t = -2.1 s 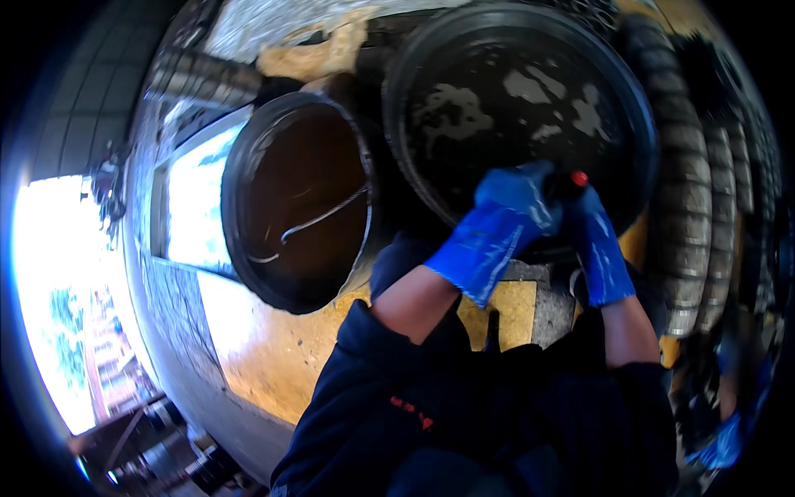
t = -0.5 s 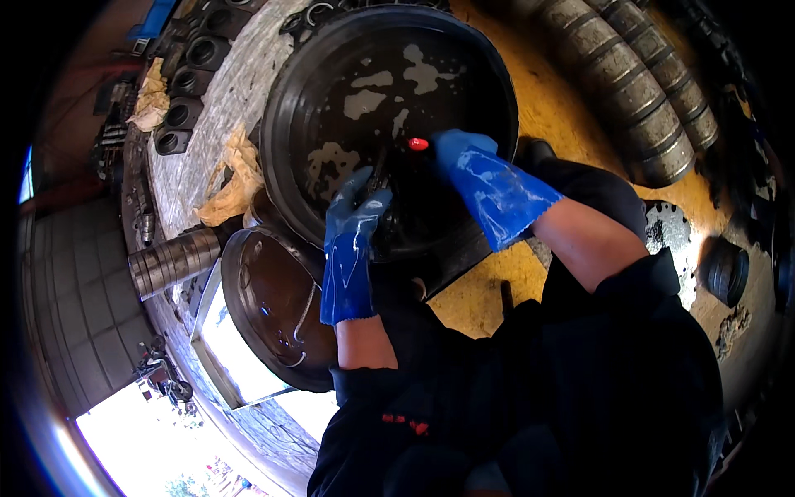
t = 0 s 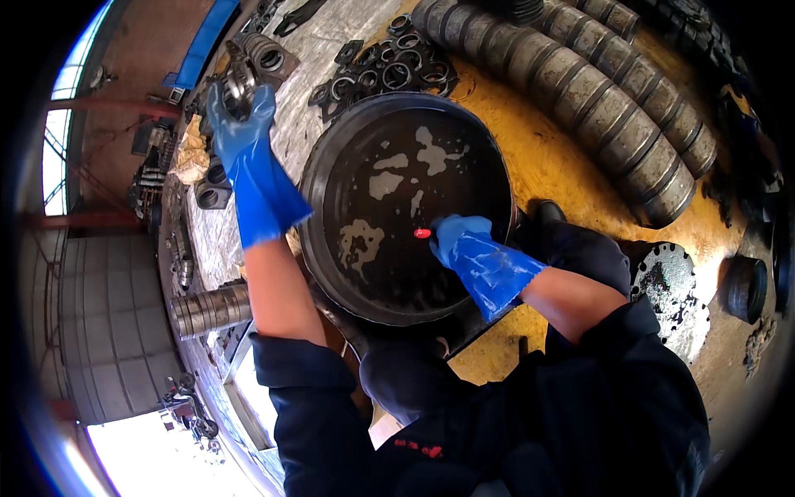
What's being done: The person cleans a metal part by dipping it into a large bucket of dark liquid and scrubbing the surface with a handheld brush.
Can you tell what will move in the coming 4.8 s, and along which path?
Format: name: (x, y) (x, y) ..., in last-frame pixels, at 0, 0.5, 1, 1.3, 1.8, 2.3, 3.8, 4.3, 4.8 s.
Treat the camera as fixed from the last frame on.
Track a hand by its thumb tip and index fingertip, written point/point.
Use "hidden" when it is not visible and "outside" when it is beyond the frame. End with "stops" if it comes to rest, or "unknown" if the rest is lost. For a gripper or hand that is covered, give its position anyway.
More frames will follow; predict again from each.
red-tipped black hand brush: (426, 234) (417, 233) (427, 208) (427, 222) (436, 235) (430, 226) (424, 221) (430, 210) (434, 209)
metal bearing housing with round bore: hidden hidden hidden hidden hidden hidden (386, 280) (380, 275) (409, 260)
left hand: (245, 92)/(222, 88) (440, 271)/(437, 262) (444, 267)/(430, 257) (391, 240)/(368, 231) (379, 234)/(375, 231) (395, 245)/(391, 240) (368, 276)/(373, 266) (368, 288)/(362, 277) (404, 268)/(396, 263)
right hand: (436, 244)/(441, 232) (431, 242)/(435, 234) (436, 220)/(442, 212) (436, 230)/(440, 220) (443, 238)/(448, 231) (438, 232)/(442, 224) (443, 234)/(444, 224) (450, 227)/(451, 221) (424, 216)/(427, 214)

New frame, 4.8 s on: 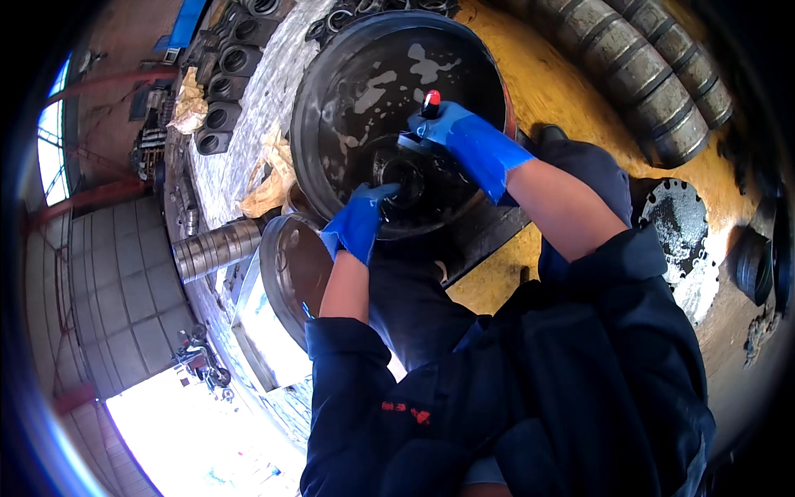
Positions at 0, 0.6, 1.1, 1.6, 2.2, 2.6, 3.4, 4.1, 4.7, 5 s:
red-tipped black hand brush: (422, 122) (434, 115) (388, 125) (417, 116) (398, 153) (431, 159) (440, 139) (409, 146) (434, 140) (411, 175)
metal bearing housing with round bore: (400, 179) (396, 171) (391, 171) (393, 164) (378, 168) (388, 171) (395, 165) (385, 172) (392, 181) (404, 189)
left hand: (394, 186)/(387, 183) (383, 174)/(378, 178) (371, 176)/(372, 174) (372, 171)/(377, 166) (359, 198)/(349, 176) (356, 195)/(348, 178) (374, 174)/(375, 158) (363, 164)/(371, 172) (373, 162)/(376, 172) (387, 166)/(384, 180)
right hand: (411, 128)/(415, 128) (417, 127)/(424, 128) (377, 131)/(386, 130) (402, 123)/(413, 123) (381, 168)/(390, 167) (427, 175)/(430, 168) (430, 153)/(442, 144) (396, 162)/(413, 160) (430, 149)/(434, 139) (409, 175)/(393, 166)

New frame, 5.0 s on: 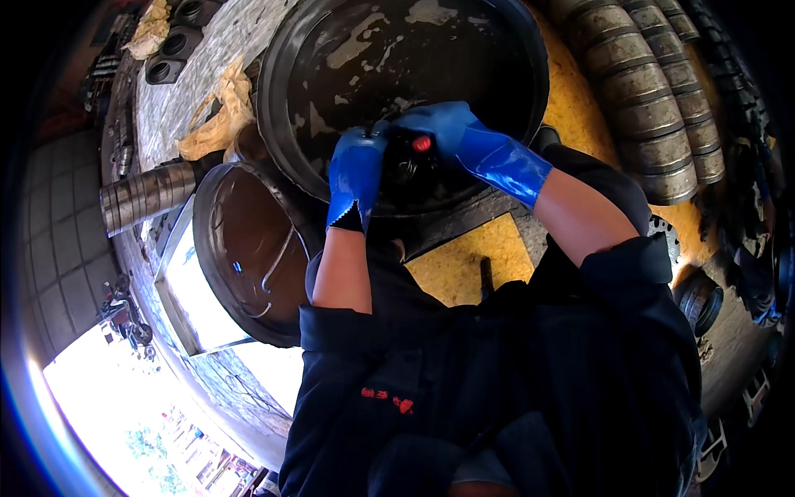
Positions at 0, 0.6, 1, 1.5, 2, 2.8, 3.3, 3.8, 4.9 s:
red-tipped black hand brush: (411, 143) (432, 126) (416, 136) (420, 139) (437, 141) (398, 169) (412, 127) (398, 159) (427, 108)
metal bearing housing with round bore: (395, 157) (401, 154) (399, 154) (400, 155) (393, 155) (384, 159) (392, 158) (391, 144) (397, 133)
left hand: (384, 125)/(372, 140) (388, 126)/(373, 137) (385, 127)/(367, 138) (383, 128)/(369, 137) (374, 128)/(362, 139) (369, 129)/(360, 143) (375, 130)/(365, 145) (384, 148)/(372, 146) (382, 123)/(374, 122)
right hand: (408, 142)/(392, 127) (412, 134)/(419, 141) (414, 141)/(416, 123) (415, 151)/(421, 137) (419, 163)/(425, 156) (401, 164)/(376, 148) (395, 142)/(402, 143) (410, 170)/(399, 147) (411, 127)/(419, 122)

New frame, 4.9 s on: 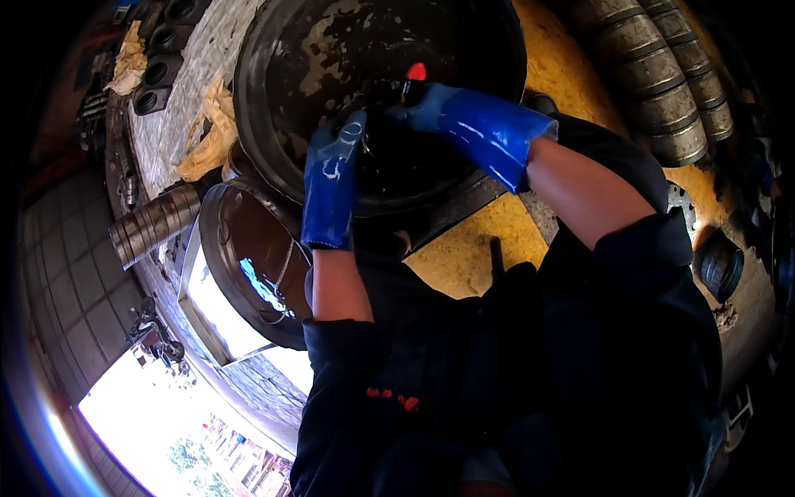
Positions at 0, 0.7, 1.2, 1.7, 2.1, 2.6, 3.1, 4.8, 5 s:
red-tipped black hand brush: (407, 96) (394, 127) (388, 124) (400, 105) (414, 75) (404, 133) (412, 94) (393, 107) (387, 133)
metal bearing housing with round bore: (376, 128) (383, 146) (374, 148) (374, 132) hidden hidden hidden (376, 126) (372, 124)
left hand: (357, 121)/(353, 119) (348, 124)/(355, 98) (367, 109)/(380, 97) (370, 141)/(351, 143) unknown
right hand: (393, 118)/(403, 110) (391, 148)/(396, 135) (387, 147)/(393, 139) (392, 134)/(397, 129) (413, 103)/(421, 105) (384, 149)/(392, 151) (388, 113)/(396, 113) (394, 130)/(397, 124) (395, 126)/(384, 119)

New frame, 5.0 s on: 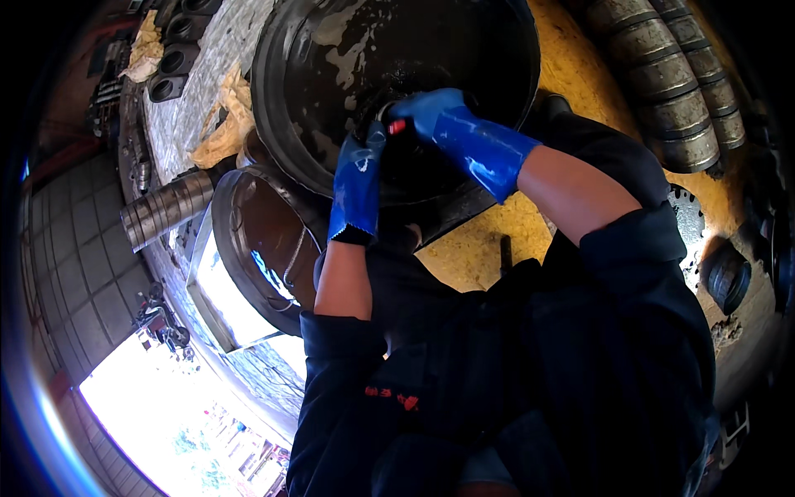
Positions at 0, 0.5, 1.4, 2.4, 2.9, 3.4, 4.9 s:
red-tipped black hand brush: (399, 127) (401, 122) (435, 77) (439, 81) (414, 94) (415, 86) (439, 63)
metal bearing housing with round bore: (384, 118) (384, 115) (380, 143) (375, 128) (362, 136) (358, 131) (375, 127)
left hand: (381, 126)/(377, 124) (379, 125)/(370, 122) (346, 122)/(356, 109) (348, 121)/(349, 111) (330, 141)/(325, 119) (331, 136)/(319, 122) (338, 114)/(347, 107)
right hand: (406, 120)/(397, 114) (402, 129)/(404, 127) (413, 87)/(419, 82) (429, 97)/(438, 100) (391, 109)/(386, 105) (397, 104)/(406, 98) (422, 70)/(434, 74)

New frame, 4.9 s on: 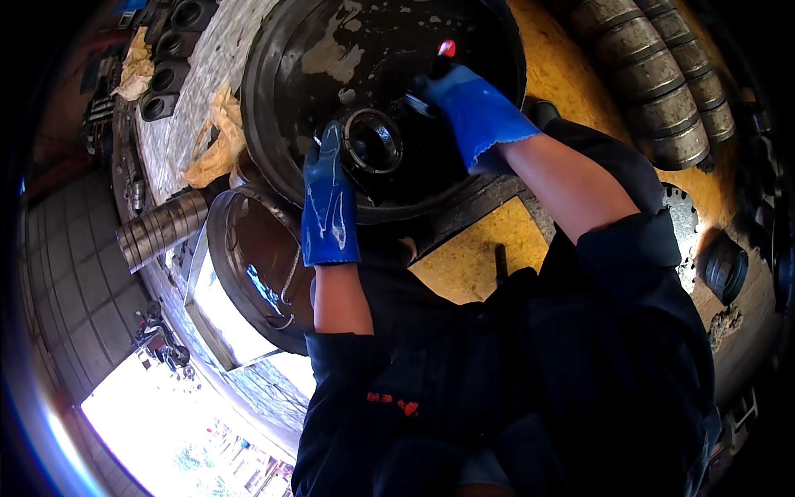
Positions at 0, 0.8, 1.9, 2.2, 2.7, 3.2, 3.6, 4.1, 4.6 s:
red-tipped black hand brush: (432, 75) (439, 86) (435, 79) (430, 44) (415, 81) (417, 85) (406, 99) (403, 74) (442, 63)
metal bearing housing with round bore: (370, 140) (364, 137) (366, 133) (384, 127) (381, 136) (373, 140) (379, 163) (391, 147) (387, 136)
left hand: (333, 128)/(342, 121) (331, 130)/(336, 125) (324, 126)/(333, 119) (396, 137)/(379, 109) (378, 155)/(371, 114) (389, 145)/(378, 142) (342, 140)/(367, 145) (341, 137)/(362, 135) (332, 138)/(352, 137)
right hand: (416, 82)/(428, 85) (419, 102)/(424, 110) (426, 82)/(438, 97) (410, 48)/(419, 57) (400, 105)/(414, 103) (406, 112)/(417, 109) (401, 126)/(412, 121) (383, 92)/(387, 89) (419, 74)/(430, 74)

